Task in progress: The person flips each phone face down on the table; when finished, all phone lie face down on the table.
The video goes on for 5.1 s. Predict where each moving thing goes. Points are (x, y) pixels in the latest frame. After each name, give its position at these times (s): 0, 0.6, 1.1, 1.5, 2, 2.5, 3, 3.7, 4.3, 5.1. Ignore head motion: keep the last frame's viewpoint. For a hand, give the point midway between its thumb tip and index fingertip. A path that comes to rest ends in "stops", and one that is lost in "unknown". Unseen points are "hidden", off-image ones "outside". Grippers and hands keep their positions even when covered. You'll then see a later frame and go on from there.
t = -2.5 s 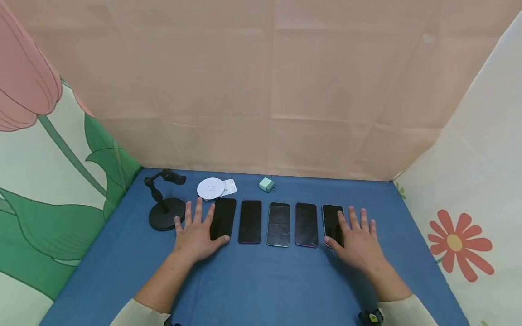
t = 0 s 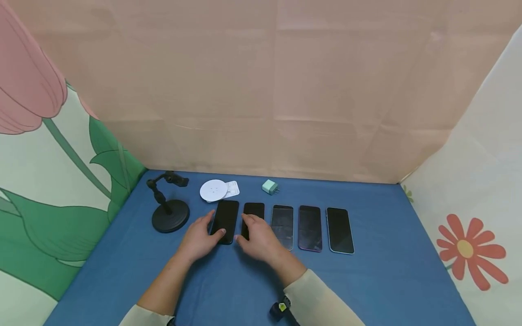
left hand: (214, 220) (214, 220) (209, 219) (207, 218) (202, 213) (205, 212) (210, 212) (214, 220) (214, 222) (206, 224)
right hand: (235, 225) (223, 230) (224, 232) (222, 233) (218, 230) (212, 226) (218, 223) (225, 223) (229, 225) (223, 233)

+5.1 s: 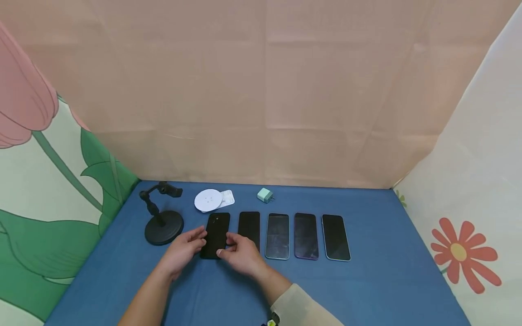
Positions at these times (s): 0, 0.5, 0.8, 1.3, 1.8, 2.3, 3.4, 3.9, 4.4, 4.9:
left hand: (201, 233) (202, 235) (204, 232) (217, 231) (227, 232) (234, 233) (224, 227) (223, 222) (224, 222) (226, 225)
right hand: (219, 243) (222, 244) (227, 240) (245, 234) (250, 234) (252, 235) (247, 235) (239, 234) stops

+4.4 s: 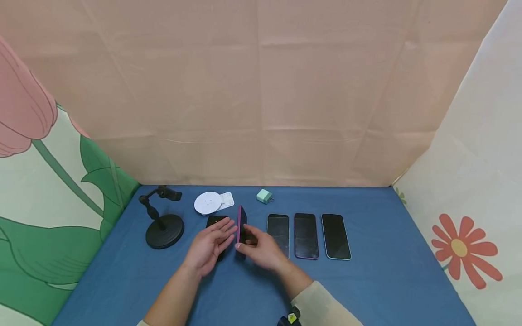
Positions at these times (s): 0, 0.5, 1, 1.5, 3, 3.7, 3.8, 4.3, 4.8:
right hand: (237, 235) (239, 234) (244, 233) (251, 234) (248, 239) (244, 242) (244, 243) (245, 245) (249, 242)

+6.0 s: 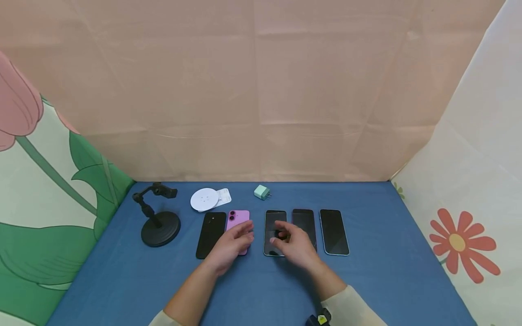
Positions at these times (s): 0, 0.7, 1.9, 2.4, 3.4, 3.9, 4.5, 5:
pale green smartphone: (276, 233) (276, 233) (274, 233) (273, 231) (267, 229) (266, 229) (269, 231) (273, 232)
left hand: (249, 229) (257, 227) (256, 226) (253, 223) (251, 218) (252, 219) (254, 224) (255, 228)

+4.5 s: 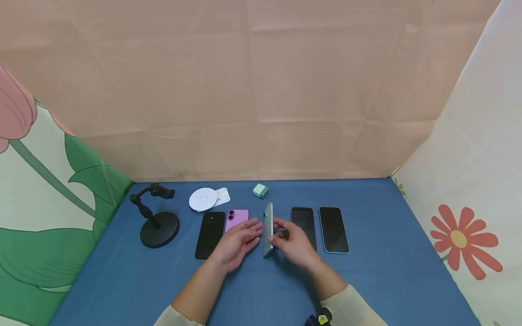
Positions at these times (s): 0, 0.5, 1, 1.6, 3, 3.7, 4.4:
left hand: (253, 224) (254, 228) (255, 228) (251, 227) (259, 227) (274, 228) (285, 230)
right hand: (267, 229) (274, 231) (280, 233) (276, 234) (278, 232) (297, 232) (310, 234)

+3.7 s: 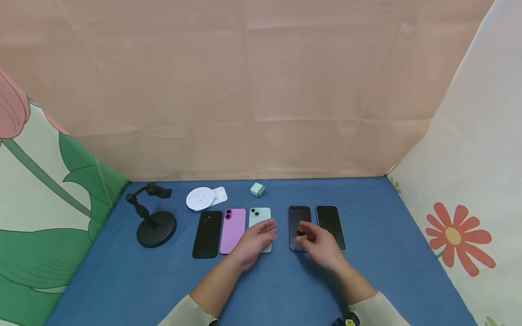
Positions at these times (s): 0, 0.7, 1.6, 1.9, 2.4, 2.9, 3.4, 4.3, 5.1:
left hand: (272, 227) (283, 229) (283, 230) (282, 229) (280, 224) (280, 220) (283, 219) (286, 225) (288, 228)
right hand: (294, 231) (308, 232) (307, 233) (307, 233) (300, 229) (294, 230) (291, 230) (307, 226) (315, 229)

